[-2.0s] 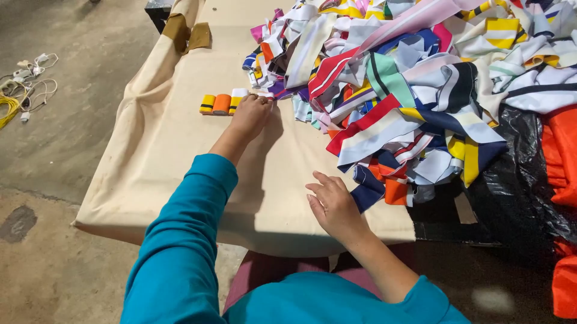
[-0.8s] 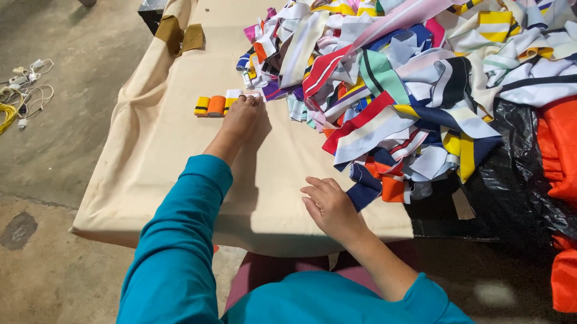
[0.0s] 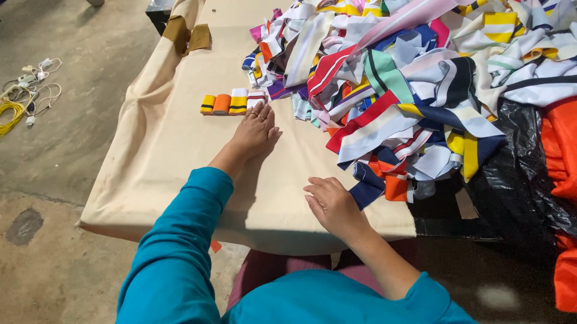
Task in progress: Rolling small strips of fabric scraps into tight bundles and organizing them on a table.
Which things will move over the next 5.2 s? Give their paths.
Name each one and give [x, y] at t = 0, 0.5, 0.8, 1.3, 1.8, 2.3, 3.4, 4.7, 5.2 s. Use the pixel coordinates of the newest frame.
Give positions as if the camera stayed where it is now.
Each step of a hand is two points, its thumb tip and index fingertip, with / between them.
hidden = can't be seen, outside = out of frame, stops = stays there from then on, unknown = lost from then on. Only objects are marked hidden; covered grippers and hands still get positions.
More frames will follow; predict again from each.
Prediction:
navy, yellow and white fabric strip: [401, 116] [401, 116] [401, 116] [401, 116] [415, 112] [373, 141] [370, 100] [339, 137] [339, 132]
left hand: [277, 128]/[274, 114] [295, 122]/[289, 109] [311, 112]/[300, 97] [298, 195]/[301, 173] [300, 193]/[300, 188] [376, 174]/[375, 164] [293, 149]/[300, 143] [341, 133]/[345, 132] [342, 126]/[345, 132]
right hand: [306, 196]/[305, 190] [305, 197]/[304, 190] [304, 197]/[303, 192] [339, 194]/[343, 195] [467, 88]/[471, 97] [383, 135]/[372, 136] outside/[476, 13] [350, 105]/[344, 103] [349, 108]/[351, 105]

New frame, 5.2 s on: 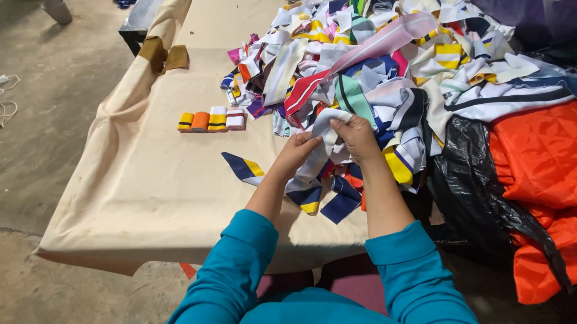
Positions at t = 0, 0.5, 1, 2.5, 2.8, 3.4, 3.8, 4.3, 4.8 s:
navy, yellow and white fabric strip: [319, 142] [311, 151] stops
left hand: [322, 137]/[325, 142] [311, 127]/[317, 136] [295, 116]/[302, 119] [315, 132]/[319, 129] [316, 137]/[319, 134] [314, 136]/[317, 138] [323, 136]/[324, 140] [310, 129]/[314, 136] [307, 134]/[310, 137]
right hand: [328, 120]/[329, 117] [316, 130]/[313, 121] [327, 137]/[309, 120] [320, 130]/[325, 124] [324, 125]/[328, 120] [326, 124]/[328, 114] [323, 131]/[325, 124] [324, 139]/[314, 128] [324, 136]/[315, 126]

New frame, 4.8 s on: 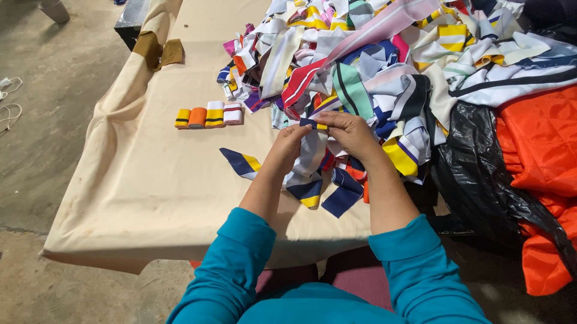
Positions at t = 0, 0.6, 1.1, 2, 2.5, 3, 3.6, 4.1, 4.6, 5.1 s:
left hand: [308, 128]/[310, 131] [315, 126]/[319, 125] [309, 124]/[316, 125] [314, 128]/[321, 125] [314, 126]/[314, 128] [312, 128]/[314, 129] [309, 128]/[314, 119] [313, 126]/[315, 131] [298, 114]/[306, 126] [307, 119]/[310, 121]
right hand: [325, 130]/[314, 120] [322, 125]/[324, 118] [326, 123]/[328, 120] [318, 132]/[315, 117] [320, 127]/[313, 117] [319, 130]/[309, 116] [321, 131]/[321, 116] [322, 127]/[320, 115] [326, 131]/[318, 121] [330, 115]/[327, 101]

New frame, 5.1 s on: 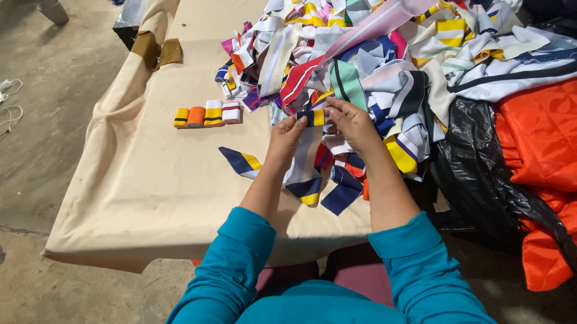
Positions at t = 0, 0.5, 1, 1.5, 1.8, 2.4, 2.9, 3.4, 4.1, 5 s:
left hand: [306, 117]/[309, 119] [307, 117]/[312, 113] [313, 122]/[315, 124] [306, 115]/[309, 122] [290, 111]/[302, 120] [303, 117]/[306, 116] [304, 116]/[309, 112] [310, 119]/[314, 119] [303, 117]/[307, 123] [304, 118]/[307, 110]
right hand: [328, 112]/[325, 98] [318, 120]/[313, 114] [321, 119]/[322, 115] [324, 124]/[317, 114] [328, 125]/[317, 116] [333, 111]/[329, 96] [323, 119]/[321, 101] [321, 116]/[321, 116] [324, 129]/[315, 119] [329, 113]/[325, 105]

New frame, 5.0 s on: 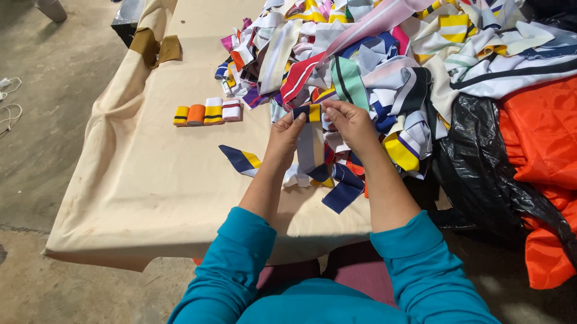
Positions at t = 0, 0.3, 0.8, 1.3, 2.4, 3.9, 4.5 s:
left hand: [303, 116]/[307, 108] [308, 115]/[311, 104] [309, 116]/[312, 112] [313, 107]/[315, 110] [310, 113]/[312, 119] [308, 113]/[308, 97] [313, 116]/[314, 122]
right hand: [329, 110]/[324, 103] [313, 124]/[313, 112] [325, 109]/[323, 106] [322, 108]/[321, 102] [321, 112]/[321, 103] [322, 113]/[317, 104] [325, 111]/[325, 104]

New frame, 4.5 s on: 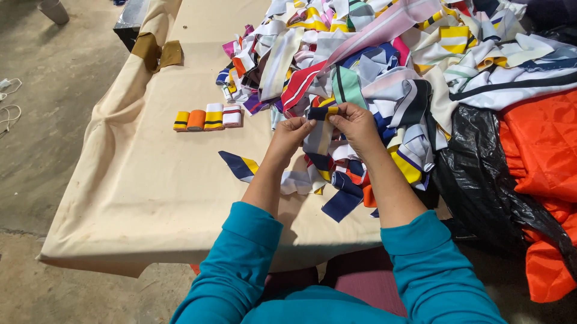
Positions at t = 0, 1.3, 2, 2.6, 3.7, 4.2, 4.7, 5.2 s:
navy, yellow and white fabric strip: [319, 131] [315, 130] [321, 127] [342, 101] [314, 127] stops
left hand: [315, 121]/[316, 127] [310, 116]/[312, 115] [322, 131]/[324, 120] [303, 127]/[313, 119] [314, 118]/[316, 118] [310, 117]/[312, 124] [301, 120]/[304, 126] [307, 119]/[309, 118]
right hand: [328, 117]/[328, 110] [334, 111]/[327, 106] [329, 115]/[331, 108] [388, 80]/[393, 76] [322, 115]/[324, 112] [322, 121]/[320, 110] [322, 123]/[316, 116] [332, 111]/[326, 100]

